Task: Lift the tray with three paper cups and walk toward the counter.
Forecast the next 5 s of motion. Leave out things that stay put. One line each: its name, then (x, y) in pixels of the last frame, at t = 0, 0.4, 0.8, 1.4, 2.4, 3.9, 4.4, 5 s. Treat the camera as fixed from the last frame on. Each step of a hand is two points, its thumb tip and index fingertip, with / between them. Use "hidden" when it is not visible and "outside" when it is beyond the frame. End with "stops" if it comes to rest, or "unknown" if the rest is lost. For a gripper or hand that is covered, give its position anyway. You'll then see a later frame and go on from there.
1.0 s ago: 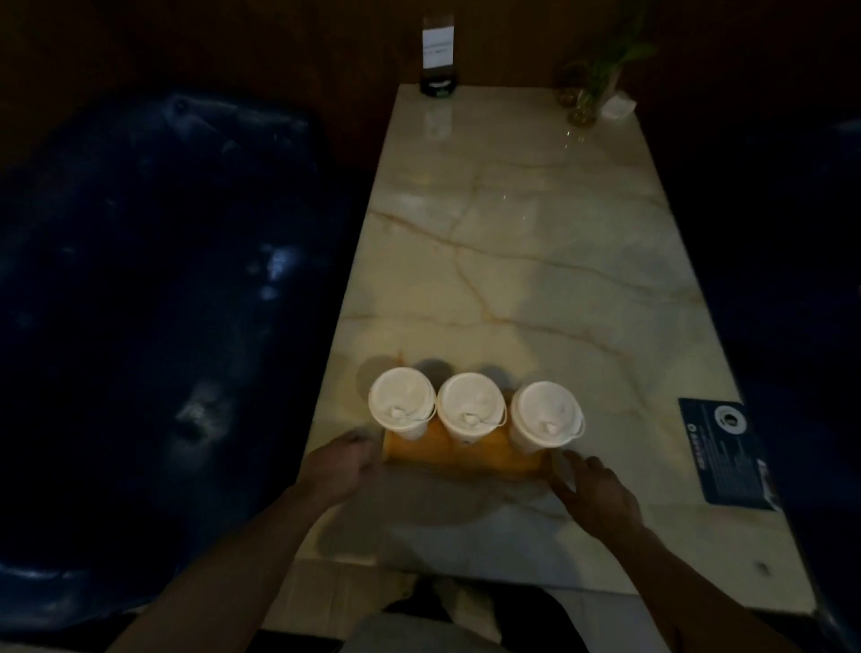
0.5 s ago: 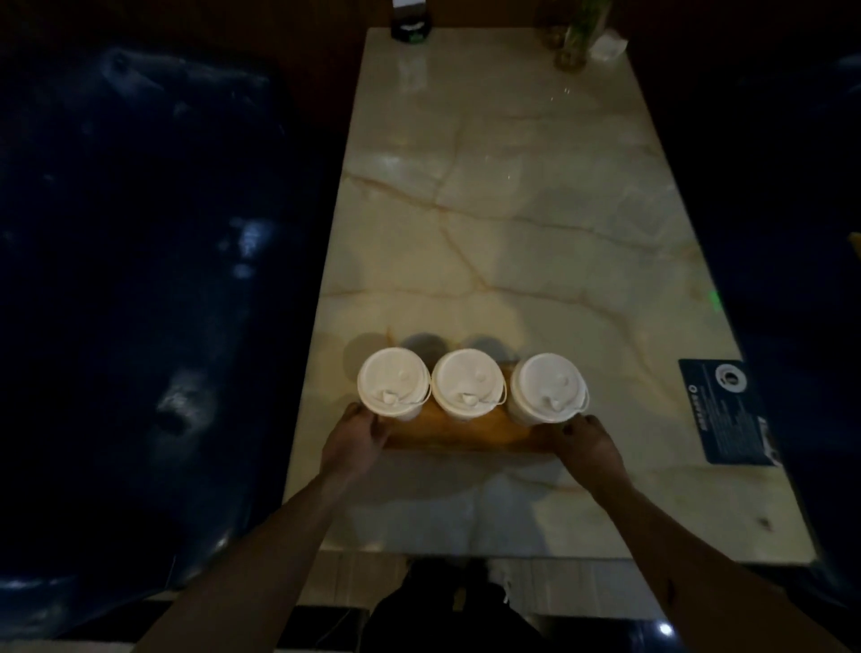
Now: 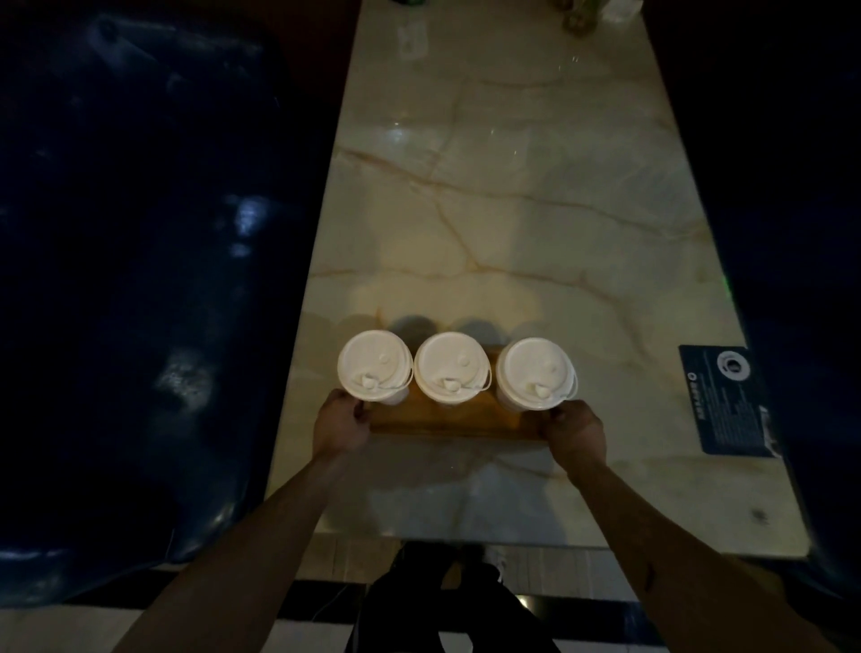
wooden tray with three paper cups: (455, 409) (452, 407) (455, 398) (493, 420) outside hidden hidden hidden
left hand: (360, 415)/(361, 413) (358, 409)/(359, 410) (359, 391)/(362, 394) (395, 383)/(397, 377) (636, 607)/(661, 630) outside unknown
right hand: (546, 418)/(547, 419) (550, 415)/(542, 405) (546, 420)/(547, 402) (593, 476)/(600, 458) outside unknown

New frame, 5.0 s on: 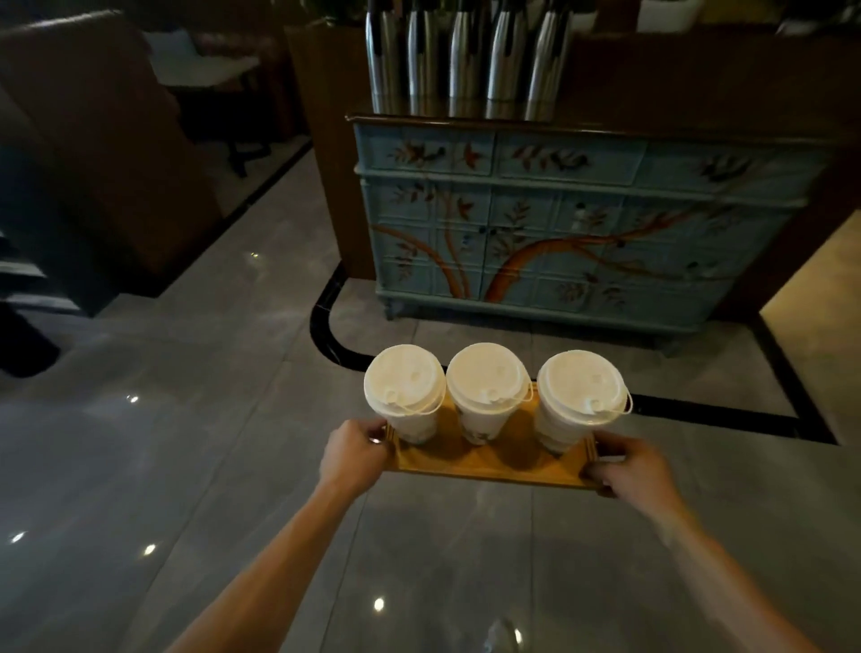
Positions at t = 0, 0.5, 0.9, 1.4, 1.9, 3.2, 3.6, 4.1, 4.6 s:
wooden tray with three paper cups: (490, 444) (589, 377) (611, 332) (610, 263) (626, 226) (675, 119) (664, 109) stops
left hand: (385, 446)/(407, 437) (494, 368)/(520, 363) (527, 313)/(537, 317) (537, 252)/(553, 248) (561, 217)/(574, 218) (620, 114)/(626, 114) (611, 105)/(620, 104) (607, 108)/(612, 109) (608, 107)/(611, 110)
right hand: (580, 469)/(576, 433) (676, 409)/(668, 383) (688, 365)/(685, 344) (673, 301)/(668, 278) (687, 251)/(684, 234) (730, 129)/(727, 120) (714, 120)/(713, 112) (705, 116)/(701, 110) (702, 112)/(699, 102)

